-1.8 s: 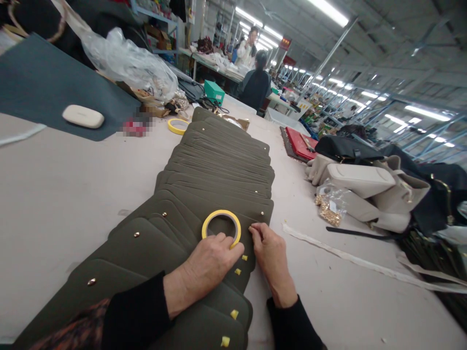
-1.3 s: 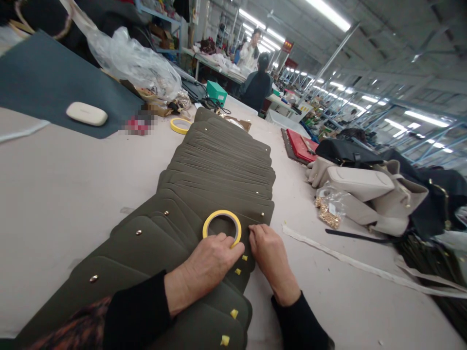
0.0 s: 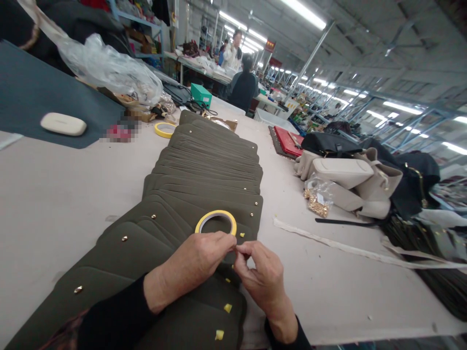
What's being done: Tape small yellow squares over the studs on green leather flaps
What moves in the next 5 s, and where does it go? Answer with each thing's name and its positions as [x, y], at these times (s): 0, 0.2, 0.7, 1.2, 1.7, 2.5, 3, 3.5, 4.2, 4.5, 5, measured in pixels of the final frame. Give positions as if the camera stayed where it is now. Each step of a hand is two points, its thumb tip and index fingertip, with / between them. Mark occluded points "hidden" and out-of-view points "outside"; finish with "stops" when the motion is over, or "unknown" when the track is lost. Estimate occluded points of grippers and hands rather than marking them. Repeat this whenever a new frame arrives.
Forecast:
left hand: [229, 249]/[231, 254] [230, 247]/[230, 254] [230, 254]/[228, 257] [231, 250]/[232, 249] [225, 249]/[230, 250] [226, 250]/[231, 252] [229, 249]/[233, 252] [230, 248]/[241, 246] [231, 255]/[244, 242] [232, 251]/[238, 249] [234, 262]/[234, 267]
right hand: [243, 252]/[235, 253] [243, 249]/[240, 252] [258, 232]/[256, 233] [248, 238]/[251, 229] [252, 240]/[251, 246] [259, 244]/[256, 243] [251, 248]/[247, 253] [250, 262]/[243, 267] [246, 256]/[238, 258] [248, 254]/[240, 258] [248, 241]/[247, 248]

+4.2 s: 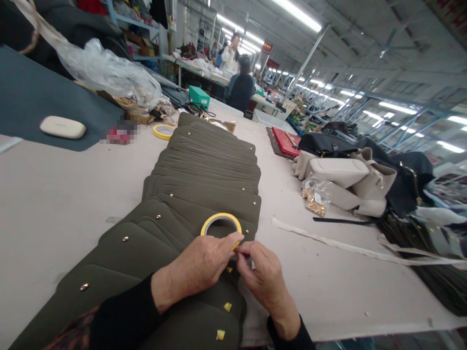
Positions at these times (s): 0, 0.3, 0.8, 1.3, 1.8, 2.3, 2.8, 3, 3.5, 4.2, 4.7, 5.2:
yellow tape roll: [221, 231] [218, 230] [219, 234] [218, 232] [217, 233] [217, 231] [222, 233] [221, 233] [219, 231] [221, 222] stops
left hand: [230, 254]/[242, 241] [231, 250]/[237, 248] [233, 260]/[233, 266] [228, 257]/[228, 259] [229, 256]/[228, 260] [226, 253]/[228, 257] [233, 254]/[244, 245] [234, 252]/[245, 234] [235, 247]/[236, 253] [234, 241]/[235, 243] stops
right hand: [244, 254]/[237, 257] [246, 253]/[239, 257] [246, 240]/[245, 247] [248, 231]/[247, 239] [256, 233]/[256, 227] [247, 233]/[243, 235] [249, 247]/[243, 242] [246, 252]/[238, 248] [248, 251]/[243, 252] [256, 229]/[256, 234] [254, 225]/[256, 221] [252, 229]/[247, 227]

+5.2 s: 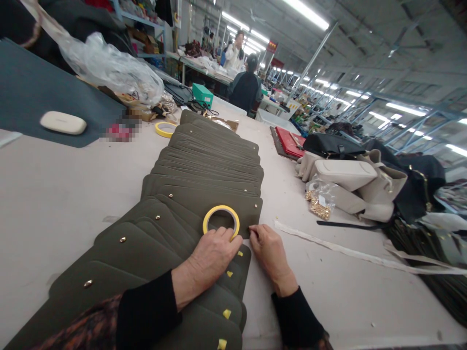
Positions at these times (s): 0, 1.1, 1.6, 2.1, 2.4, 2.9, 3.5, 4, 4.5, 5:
left hand: [233, 244]/[233, 247] [234, 244]/[244, 224] [233, 242]/[236, 249] [232, 246]/[232, 250] [231, 248]/[231, 252] [230, 248]/[231, 251] [232, 242]/[234, 245] [235, 244]/[246, 224] [233, 245]/[236, 248] [234, 249]/[236, 255]
right hand: [254, 231]/[248, 230] [246, 246]/[237, 244] [247, 247]/[242, 248] [255, 227]/[254, 230] [250, 225]/[248, 229] [254, 230]/[247, 229] [247, 245]/[242, 249] [245, 244]/[239, 237] [247, 248]/[241, 251] [248, 235]/[248, 242]

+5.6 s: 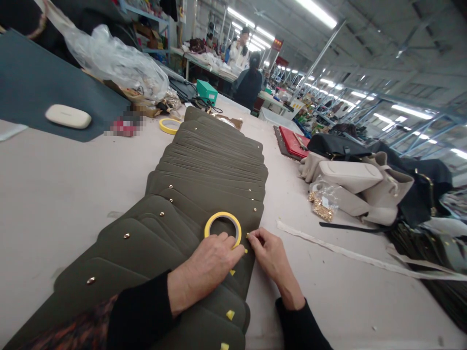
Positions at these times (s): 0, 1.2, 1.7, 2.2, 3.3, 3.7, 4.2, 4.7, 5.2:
yellow tape roll: [223, 231] [225, 221] [225, 222] [223, 223] stops
left hand: [233, 257]/[233, 258] [236, 243]/[235, 245] [235, 245]/[235, 247] [231, 242]/[233, 247] [237, 246]/[239, 248] [240, 243]/[239, 250] [235, 249]/[236, 252] [234, 250]/[235, 253] [232, 246]/[234, 249]
right hand: [251, 236]/[249, 242] [255, 231]/[254, 234] [258, 229]/[260, 224] [254, 235]/[250, 238] [250, 249]/[244, 251] [247, 239]/[246, 244] [257, 226]/[255, 230] [255, 224]/[259, 219] [253, 226]/[249, 226]

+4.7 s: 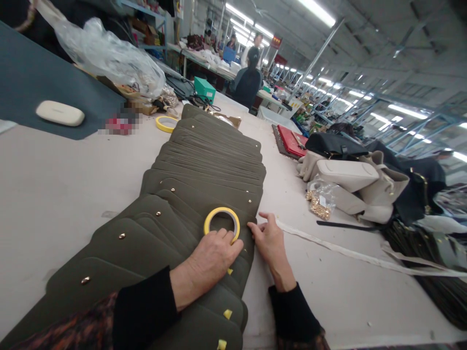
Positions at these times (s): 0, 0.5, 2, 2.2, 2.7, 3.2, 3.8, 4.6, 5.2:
yellow tape roll: [222, 226] [222, 225] [216, 225] [222, 232] [218, 228] [217, 227] [217, 225] [216, 217] [215, 215]
left hand: [231, 249]/[233, 252] [230, 245]/[232, 249] [231, 244]/[232, 251] [234, 250]/[235, 254] [229, 251]/[229, 254] [229, 249]/[229, 252] [229, 245]/[230, 248] [227, 234]/[234, 233] [227, 232]/[235, 230]
right hand: [253, 223]/[257, 218] [251, 225]/[247, 225] [242, 244]/[239, 245] [248, 232]/[246, 236] [247, 227]/[242, 229] [251, 230]/[248, 228] [245, 230]/[240, 233] [243, 256]/[245, 244] [257, 225]/[251, 210]

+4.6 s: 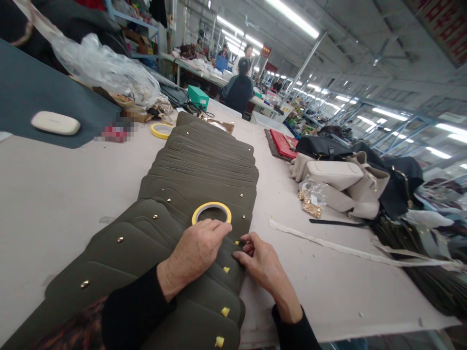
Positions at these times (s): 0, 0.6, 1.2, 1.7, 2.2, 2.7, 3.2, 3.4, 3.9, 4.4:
left hand: [223, 233]/[230, 233] [222, 231]/[230, 229] [228, 238]/[239, 221] [227, 243]/[233, 244] [226, 242]/[227, 246] [223, 238]/[225, 241] [223, 233]/[225, 236] [222, 232]/[225, 236] [223, 234]/[231, 232] [224, 238]/[235, 221]
right hand: [239, 255]/[241, 243] [252, 224]/[245, 210] [243, 242]/[236, 232] [240, 246]/[233, 248] [243, 233]/[243, 238] [241, 233]/[237, 239] [242, 238]/[238, 239] [240, 234]/[236, 236] [244, 234]/[239, 232] [235, 239]/[227, 237]

